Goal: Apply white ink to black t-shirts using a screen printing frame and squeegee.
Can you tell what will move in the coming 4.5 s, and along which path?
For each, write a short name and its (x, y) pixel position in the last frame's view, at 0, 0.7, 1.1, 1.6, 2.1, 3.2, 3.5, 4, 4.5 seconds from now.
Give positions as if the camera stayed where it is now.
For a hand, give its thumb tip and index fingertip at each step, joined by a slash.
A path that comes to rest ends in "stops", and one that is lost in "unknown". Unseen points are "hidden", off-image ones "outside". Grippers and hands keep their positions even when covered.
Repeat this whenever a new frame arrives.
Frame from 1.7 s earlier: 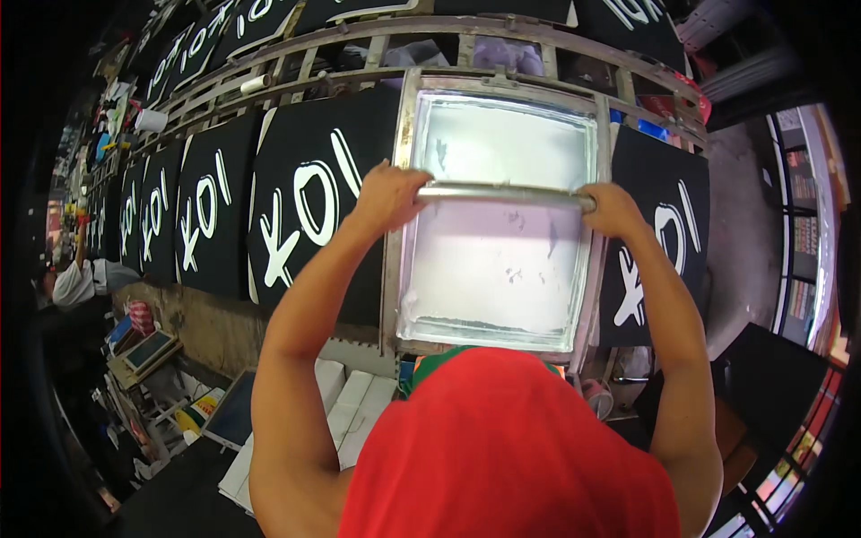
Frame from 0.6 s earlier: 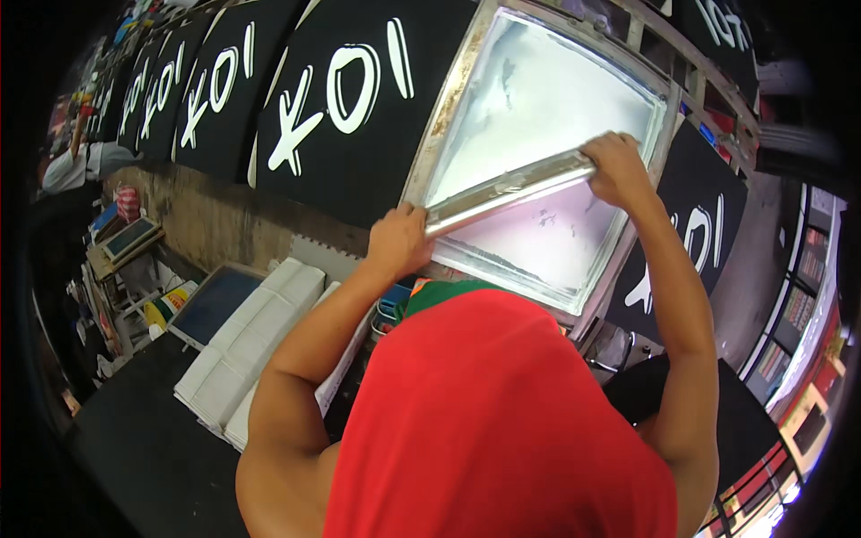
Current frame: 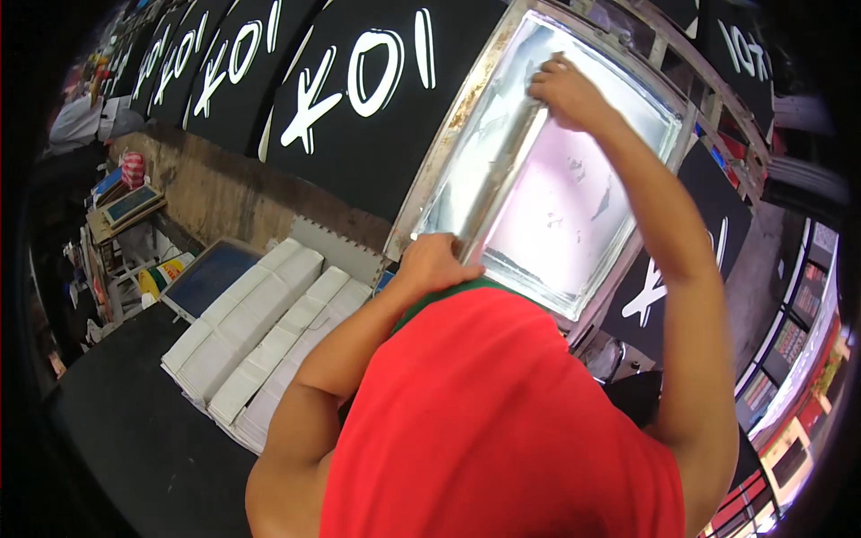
metal-handled squeegee: (504, 168) (610, 148) (600, 103) (565, 172) (595, 103) (599, 89) (535, 223) (520, 253) (554, 188)
left hand: (478, 267)/(450, 252) (574, 69)/(583, 70) (524, 51)/(533, 47) (481, 133)/(498, 118) (517, 54)/(532, 50) (522, 42)/(534, 39) (451, 180)/(465, 171) (460, 228)/(456, 198) (514, 149)/(486, 121)
right hand: (551, 97)/(536, 92) (620, 234)/(640, 222) (660, 165)/(661, 148) (625, 228)/(629, 204) (651, 157)/(652, 141) (658, 146)/(656, 129) (595, 271)/(599, 252) (569, 286)/(588, 272) (603, 213)/(625, 211)

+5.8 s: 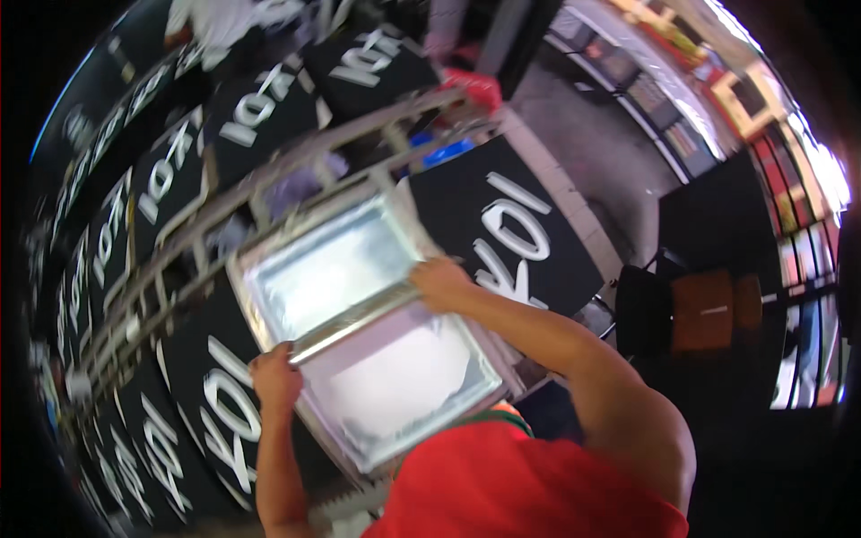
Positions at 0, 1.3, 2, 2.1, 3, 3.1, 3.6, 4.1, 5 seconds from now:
metal-handled squeegee: (355, 320) (304, 242) (432, 416) (432, 417) (368, 320) (346, 282) (319, 224) (322, 224) (433, 420)
left hand: (287, 362)/(288, 341) (252, 277)/(248, 262) (371, 449)/(365, 440) (373, 445)/(362, 438) (320, 346)/(292, 340) (291, 317)/(272, 302) (268, 261)/(260, 243) (269, 262)/(260, 244) (372, 452)/(367, 436)
right hand: (425, 294)/(419, 280) (366, 220)/(367, 214) (497, 383)/(487, 370) (490, 392)/(488, 368) (414, 292)/(426, 262) (397, 254)/(405, 226) (371, 205)/(373, 180) (372, 206)/(374, 177) (501, 385)/(488, 375)

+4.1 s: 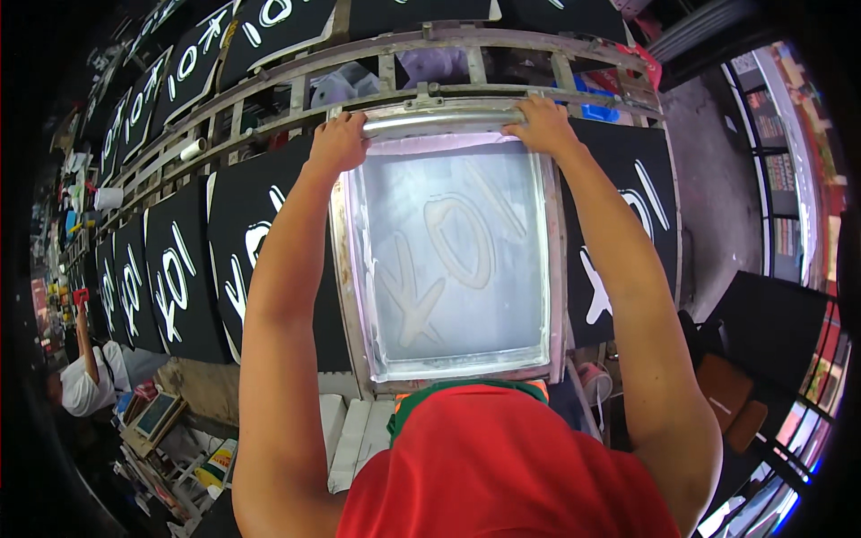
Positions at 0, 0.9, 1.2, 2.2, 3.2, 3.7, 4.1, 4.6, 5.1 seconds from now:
metal-handled squeegee: (441, 124) (462, 366) (452, 307) (570, 223) (587, 213) (583, 210) (588, 219) (582, 214) (579, 216)
screen printing frame: (451, 242) (451, 242) (459, 257) (597, 231) (598, 221) stops
left hand: (365, 140)/(363, 118) (388, 372)/(392, 356) (376, 355)/(367, 338) (543, 291)/(526, 285) (564, 277)/(535, 276) (555, 275)/(533, 270) (559, 277)/(544, 277) (556, 278)/(542, 273) (553, 280)/(537, 273)
right hand: (504, 130)/(516, 102) (537, 363)/(532, 349) (556, 332)/(585, 310) (673, 297)/(655, 307) (670, 283)/(666, 285) (664, 278)/(659, 279) stops

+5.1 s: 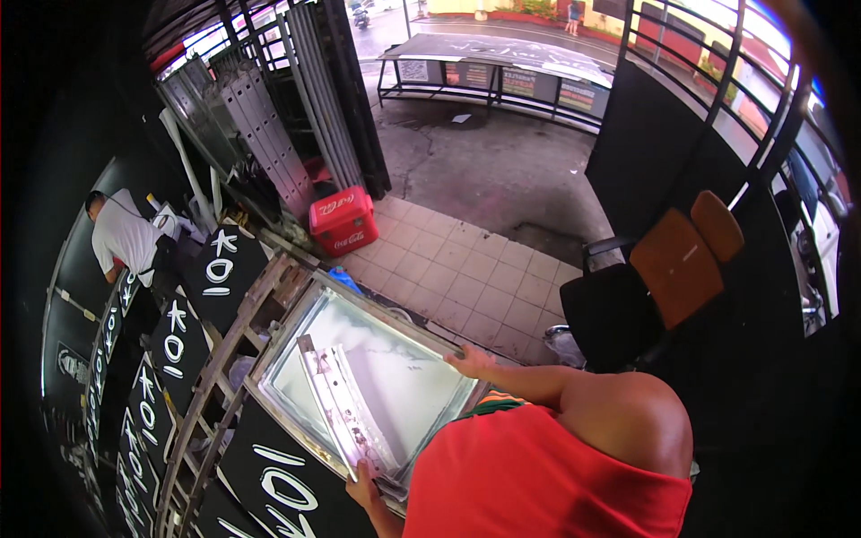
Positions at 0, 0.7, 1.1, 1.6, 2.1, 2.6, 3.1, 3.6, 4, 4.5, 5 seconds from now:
metal-handled squeegee: (336, 406) (358, 386) (345, 404) stops
right hand: (444, 354)/(464, 345) (468, 340)/(469, 340) (456, 330)/(458, 333) (446, 354)/(460, 349) stops

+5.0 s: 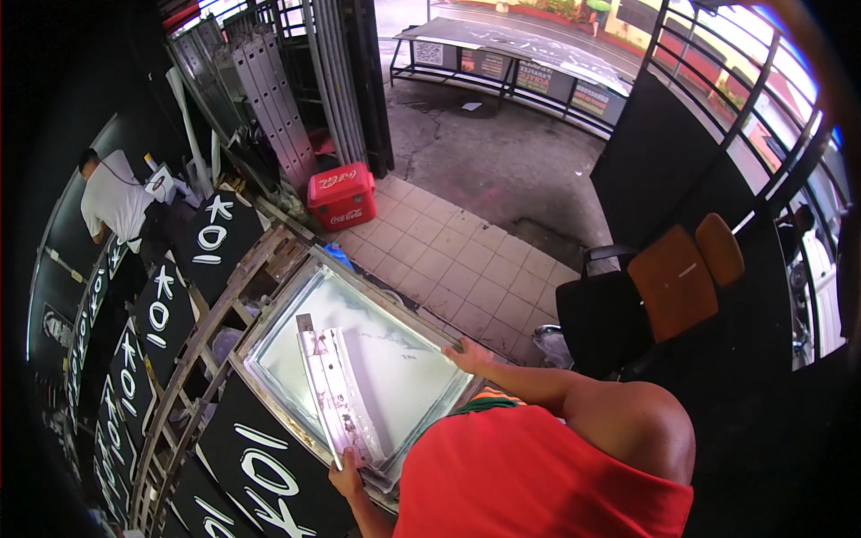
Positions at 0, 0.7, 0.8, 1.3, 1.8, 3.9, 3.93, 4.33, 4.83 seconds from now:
metal-handled squeegee: (331, 389) (331, 390) (332, 395) (319, 354) (294, 321) (355, 369) (368, 380) (414, 422) (407, 416)
left hand: (347, 445)/(347, 452) (348, 451)/(347, 456) (345, 455)/(340, 456) (295, 414)/(279, 410) (259, 364)/(255, 357) (311, 422)/(309, 412) (326, 435)/(325, 424) (384, 468)/(363, 464) (373, 443)/(358, 454)
right hand: (441, 347)/(460, 340) (447, 341)/(463, 333) (442, 322)/(457, 317) (354, 287)/(328, 270) (336, 280)/(326, 273) (400, 318)/(390, 311) (417, 329)/(407, 321) (455, 377)/(438, 358) (434, 380)/(437, 355)

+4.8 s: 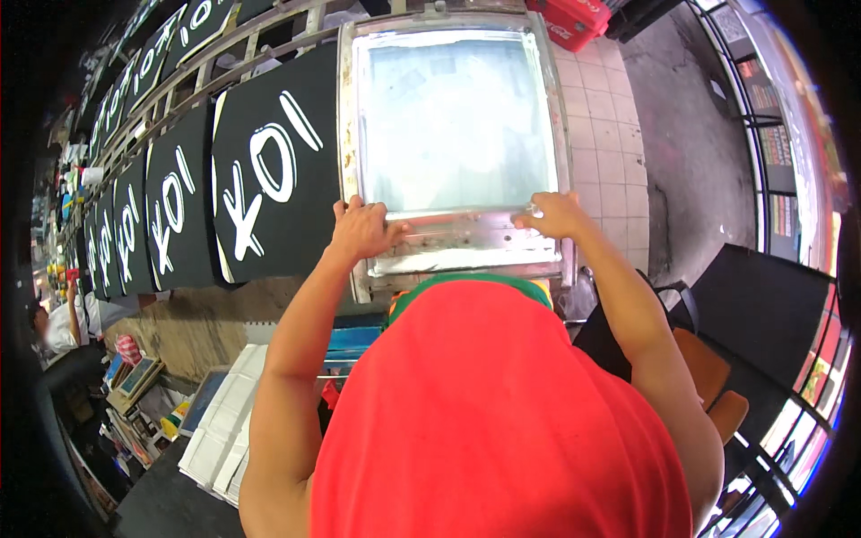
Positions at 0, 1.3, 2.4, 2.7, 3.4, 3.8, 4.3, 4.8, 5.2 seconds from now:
metal-handled squeegee: (460, 227) (463, 199) (446, 69) (452, 105) (461, 238) (458, 209) (446, 42) (449, 45) (450, 51)
left hand: (405, 221)/(377, 216) (371, 208)/(379, 193) (366, 72)/(372, 66) (369, 114)/(376, 105) (396, 246)/(381, 224) (399, 197)/(372, 193) (372, 52)/(371, 34) (369, 50)/(373, 44) (368, 59)/(374, 53)
right hand: (516, 225)/(537, 208) (549, 208)/(546, 194) (524, 71)/(517, 62) (533, 108)/(526, 98) (526, 238)/(535, 213) (513, 197)/(535, 189) (500, 49)/(521, 31) (523, 51)/(521, 36) (526, 60)/(522, 52)

